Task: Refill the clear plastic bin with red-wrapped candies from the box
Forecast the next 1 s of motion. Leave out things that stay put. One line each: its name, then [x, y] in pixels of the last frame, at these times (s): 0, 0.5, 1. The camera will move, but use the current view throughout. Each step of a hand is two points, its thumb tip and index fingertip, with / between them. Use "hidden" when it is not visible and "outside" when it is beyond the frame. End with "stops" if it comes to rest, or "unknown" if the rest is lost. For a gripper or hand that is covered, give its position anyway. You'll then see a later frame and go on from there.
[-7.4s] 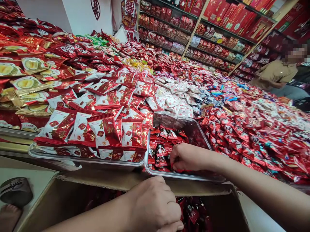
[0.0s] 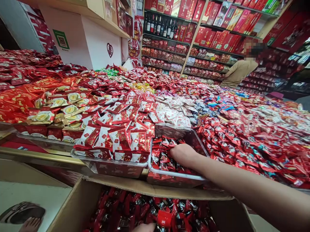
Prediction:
right hand: [175, 153]/[174, 157] [178, 153]/[179, 158] [167, 210]/[170, 218]

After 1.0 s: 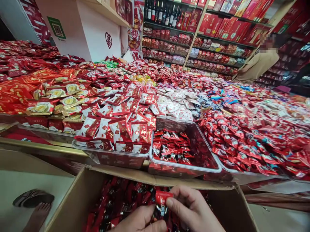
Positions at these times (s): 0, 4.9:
red and black wrapped candy: [162, 204] [173, 190]
left hand: [167, 221]/outside [168, 193]/[166, 184]
right hand: [166, 199]/[169, 206] [184, 190]/[180, 195]

